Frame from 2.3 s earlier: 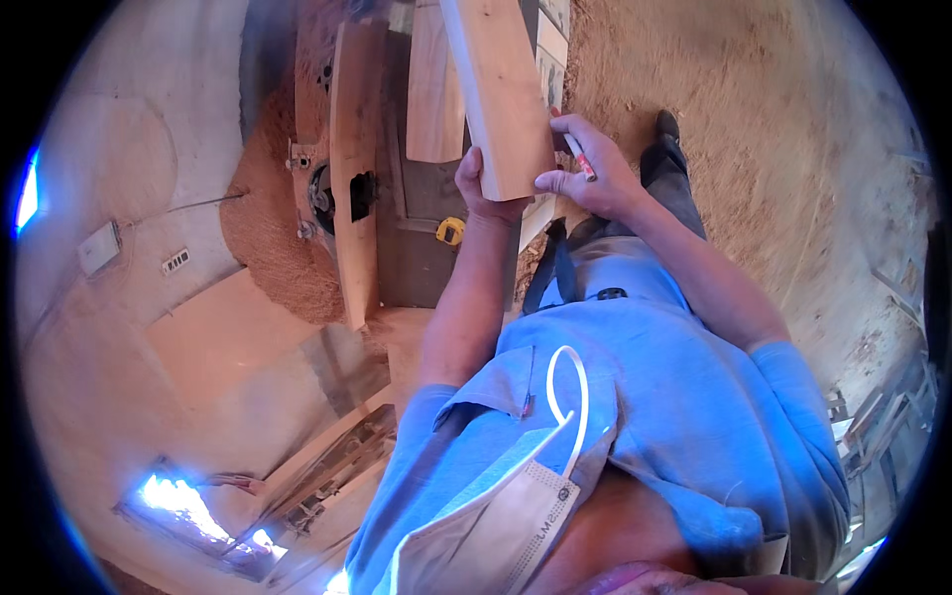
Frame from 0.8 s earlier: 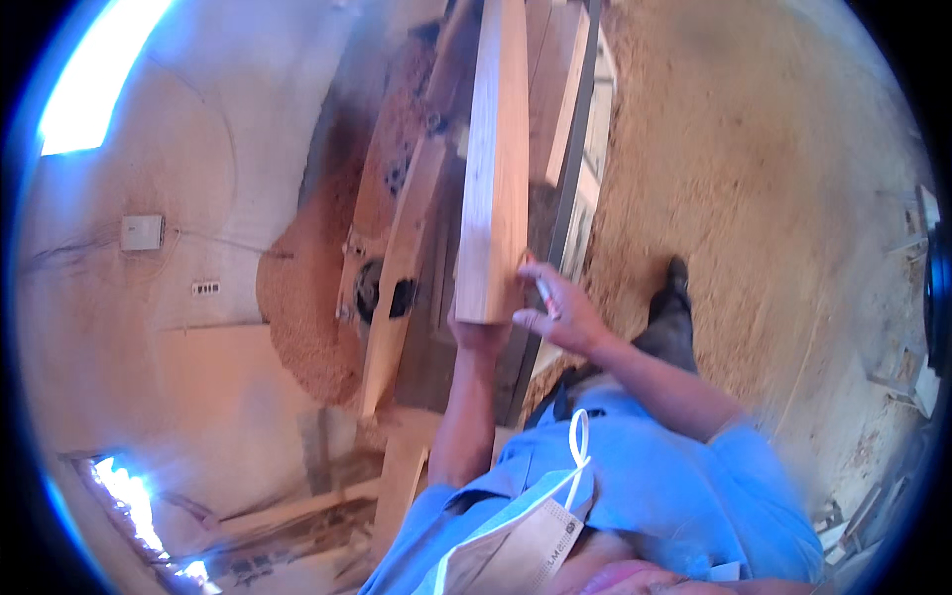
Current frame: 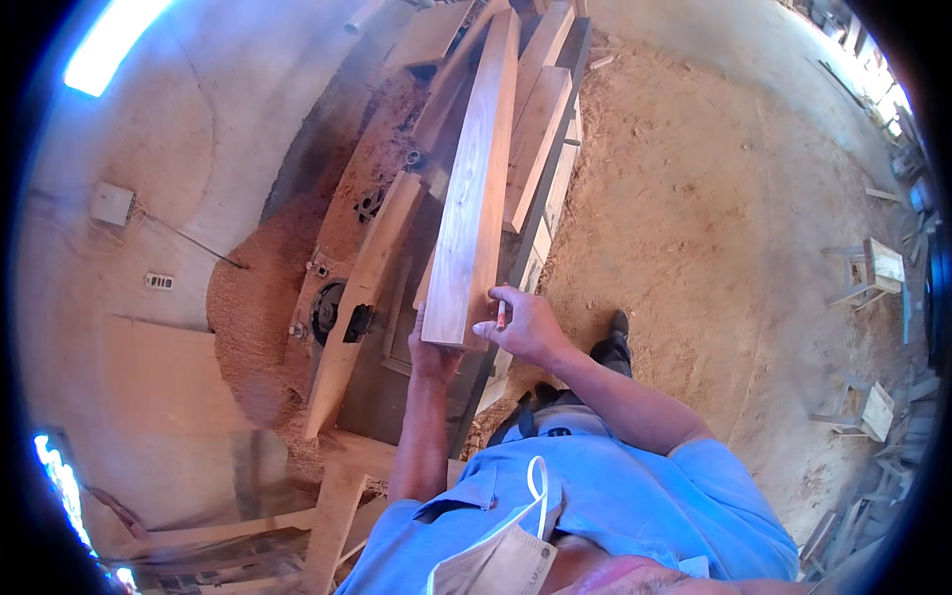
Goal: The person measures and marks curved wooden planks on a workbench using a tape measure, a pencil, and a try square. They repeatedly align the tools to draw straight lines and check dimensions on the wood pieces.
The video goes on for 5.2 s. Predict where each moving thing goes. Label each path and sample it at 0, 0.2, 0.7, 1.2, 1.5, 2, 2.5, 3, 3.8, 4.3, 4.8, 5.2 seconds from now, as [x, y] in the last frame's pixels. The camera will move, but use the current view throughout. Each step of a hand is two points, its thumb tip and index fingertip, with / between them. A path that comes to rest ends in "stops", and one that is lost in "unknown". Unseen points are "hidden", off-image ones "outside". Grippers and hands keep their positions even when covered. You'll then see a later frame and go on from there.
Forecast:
long wooden plank: [479, 164] [488, 158] [534, 172] [536, 204] [535, 216] [553, 183] [613, 148] [621, 150] [642, 112] [687, 78] [632, 65] [606, 39]
red and white pencil: [501, 314] [514, 310] hidden hidden hidden hidden hidden hidden hidden hidden [689, 18] outside
left hand: [418, 306]/[451, 292] [438, 301]/[468, 294] [535, 336]/[525, 319] [533, 340]/[534, 329] [530, 345]/[529, 325] [572, 354]/[559, 327] [606, 288]/[595, 276] [598, 157]/[619, 157] [641, 95]/[664, 89] [620, 72]/[629, 62] [594, 99]/[590, 90] [572, 88]/[565, 85]
right hand: [479, 328]/[493, 295] [487, 325]/[501, 301] [558, 323]/[542, 319] [565, 322]/[549, 319] [561, 320]/[548, 312] [576, 325]/[574, 308] [716, 331]/[704, 308] [758, 392]/[777, 347] [837, 218]/[844, 184] [794, 96]/[788, 85] [702, 21]/[693, 21] outside

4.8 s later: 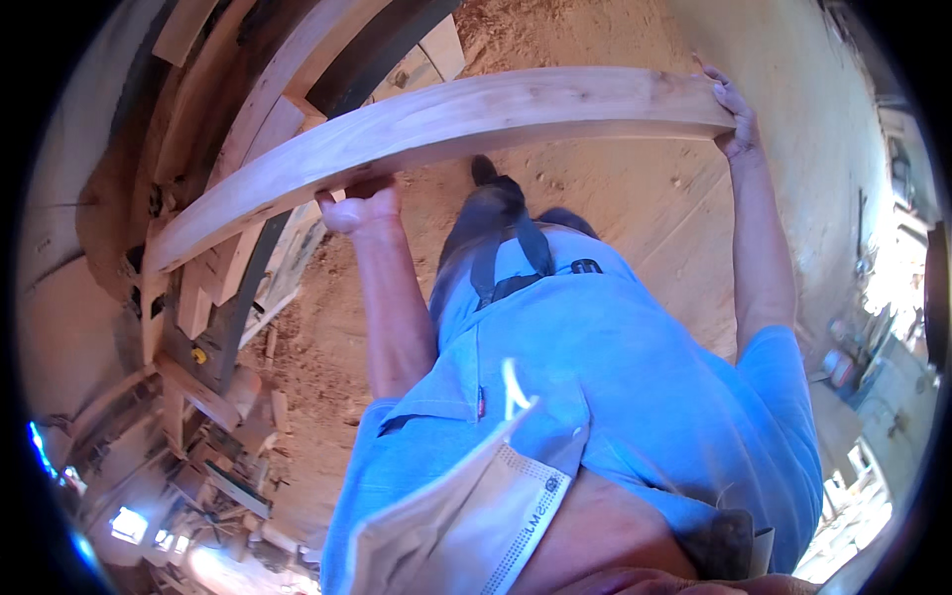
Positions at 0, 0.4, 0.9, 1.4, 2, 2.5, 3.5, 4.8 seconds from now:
long wooden plank: [431, 126] [431, 47] outside outside [327, 30] [301, 56] [323, 13] [288, 38]
red and white pencil: [701, 64] outside outside outside hidden hidden hidden hidden
left hand: [318, 192]/[338, 153] [304, 155]/[321, 121] [350, 34]/[370, 36] outside/[368, 13] [438, 106]/[446, 99] [488, 152]/[485, 155] [498, 268]/[499, 265] [486, 232]/[485, 234]
right hand: [715, 90]/[703, 72] outside outside outside outside outside outside outside

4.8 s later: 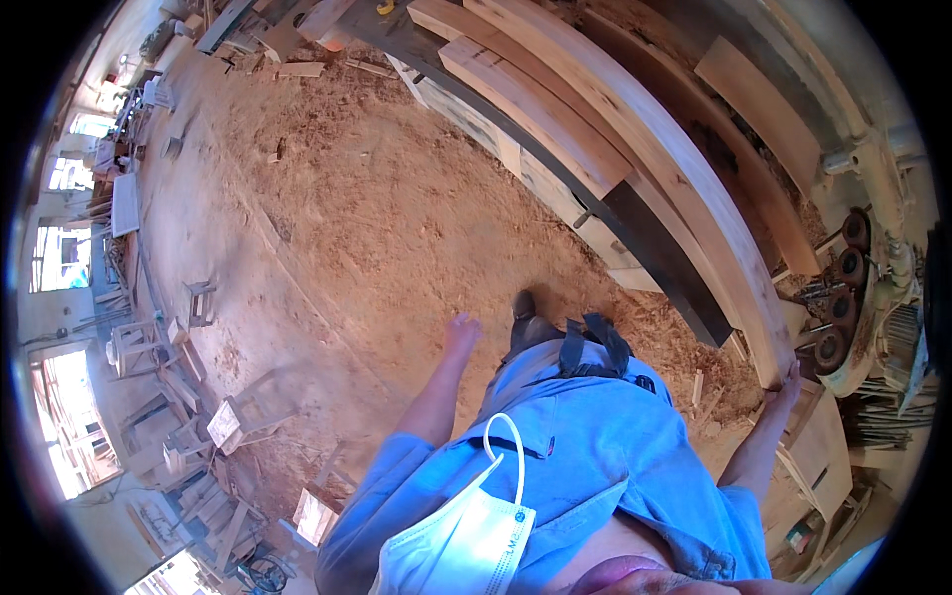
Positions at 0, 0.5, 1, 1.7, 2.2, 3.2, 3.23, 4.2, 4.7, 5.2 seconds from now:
long wooden plank: [677, 149] [686, 170] [681, 181] [655, 183] [683, 218] [715, 245] [715, 245] [671, 199] [657, 162] [656, 154]
left hand: [476, 319]/[472, 315] [472, 329]/[464, 322] [466, 328]/[468, 328] [457, 325]/[456, 327] [532, 300]/[521, 286] [580, 319]/[561, 300] [579, 319]/[560, 300] [570, 330]/[556, 315] [576, 336]/[563, 318] [580, 327]/[568, 313]
right hand: [795, 362]/[789, 354] [791, 358]/[785, 351] [787, 356]/[783, 350] [784, 349]/[777, 349] [784, 353]/[779, 349] [787, 358]/[791, 344] [787, 358]/[791, 344] [786, 356]/[787, 339] [797, 350]/[795, 336] [798, 335]/[785, 334]

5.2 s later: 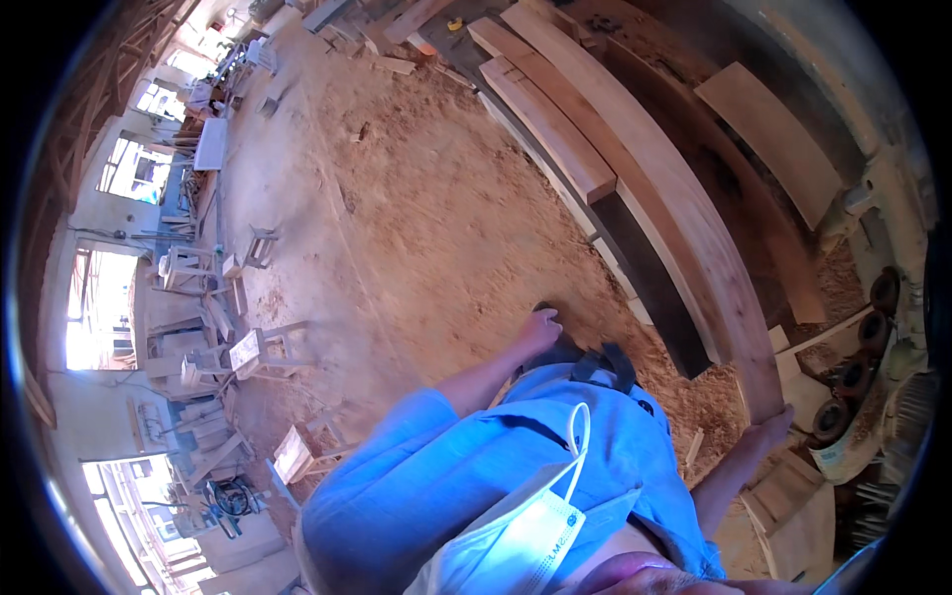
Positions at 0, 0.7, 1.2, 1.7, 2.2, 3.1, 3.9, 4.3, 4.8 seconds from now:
long wooden plank: [672, 181] [674, 173] [662, 174] [637, 160] [628, 191] [622, 193] [608, 170] [600, 165] [605, 189]
left hand: [559, 327]/[556, 314] [705, 196]/[709, 176] [708, 177]/[701, 182] [665, 137]/[663, 143] [649, 147]/[651, 141] [646, 147]/[656, 132] [683, 211]/[695, 191] stops
right hand: [792, 402]/[780, 400] [806, 404]/[798, 401] [827, 392]/[818, 396] [790, 346]/[779, 347] [743, 357]/[742, 354] [725, 342]/[741, 344] [773, 383]/[773, 375] [765, 358]/[765, 350] [766, 358]/[764, 350]

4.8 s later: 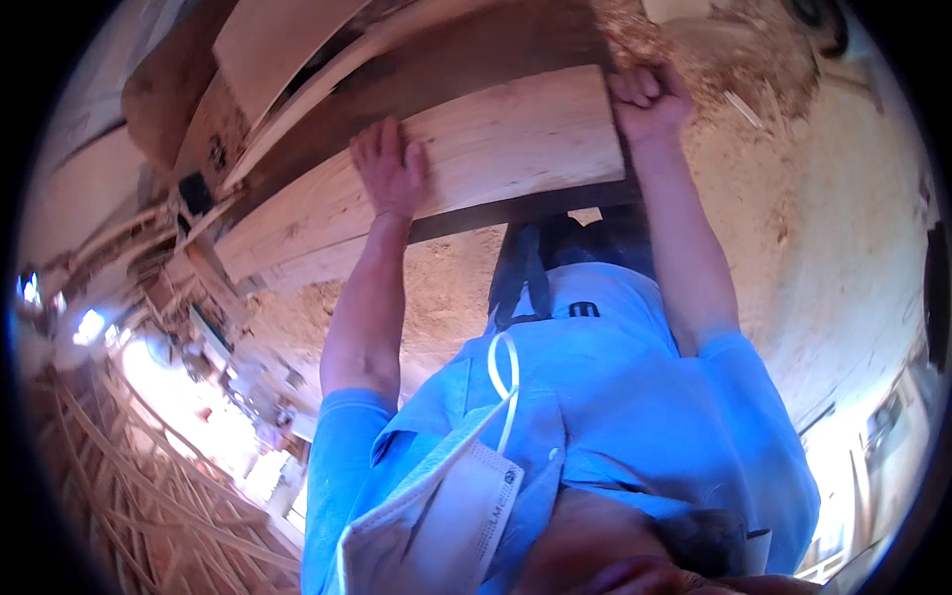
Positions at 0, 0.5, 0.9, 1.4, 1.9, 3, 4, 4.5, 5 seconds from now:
long wooden plank: [409, 146] [408, 117] [350, 100] [350, 100] [350, 100] [380, 131] [405, 145] [382, 133] [390, 127]
red and white pencil: hidden hidden hidden hidden hidden [237, 213] [240, 217] [235, 217] [244, 234]
left hand: [417, 146]/[393, 121] [439, 133]/[410, 109] [422, 229]/[401, 196] [312, 293]/[294, 292] [234, 283]/[235, 277] [218, 258]/[224, 236] [237, 254]/[228, 235] [237, 251]/[225, 236] [232, 243]/[231, 227]
right hand: [668, 62]/[656, 66] [472, 109]/[461, 86] [477, 98]/[466, 69] [484, 69]/[478, 44] [262, 226]/[245, 222] [248, 226]/[241, 219] [253, 230]/[241, 223] [249, 231]/[240, 225] [251, 256]/[247, 243]

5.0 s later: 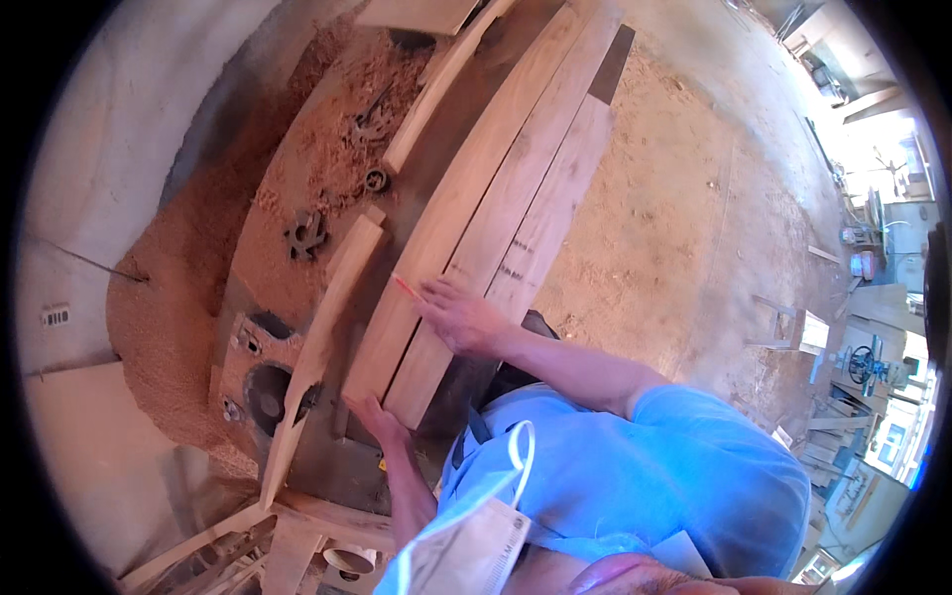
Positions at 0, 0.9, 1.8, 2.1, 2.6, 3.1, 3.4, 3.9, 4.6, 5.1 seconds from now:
long wooden plank: [469, 171] [430, 211] [442, 196] [472, 175] [552, 119] [570, 191] [539, 236] [526, 221] [555, 223] [590, 250]
red and white pencil: [408, 289] [457, 247] hidden hidden hidden hidden hidden hidden hidden hidden
left hand: [368, 394]/[348, 391] [369, 399]/[329, 357] [339, 445]/[358, 395] [361, 490]/[380, 427] [503, 544]/[497, 478] [510, 532]/[543, 449] [506, 464]/[534, 428] [500, 450]/[505, 412] [532, 451]/[534, 404] [527, 436]/[522, 402]
right hand: [433, 325]/[420, 303] [457, 295]/[453, 270] [430, 359]/[416, 340] [473, 370]/[452, 330] [621, 397]/[570, 337] [622, 425]/[581, 393] [584, 430]/[563, 394] [534, 419]/[525, 386] [562, 415]/[560, 384] [618, 465]/[634, 425]

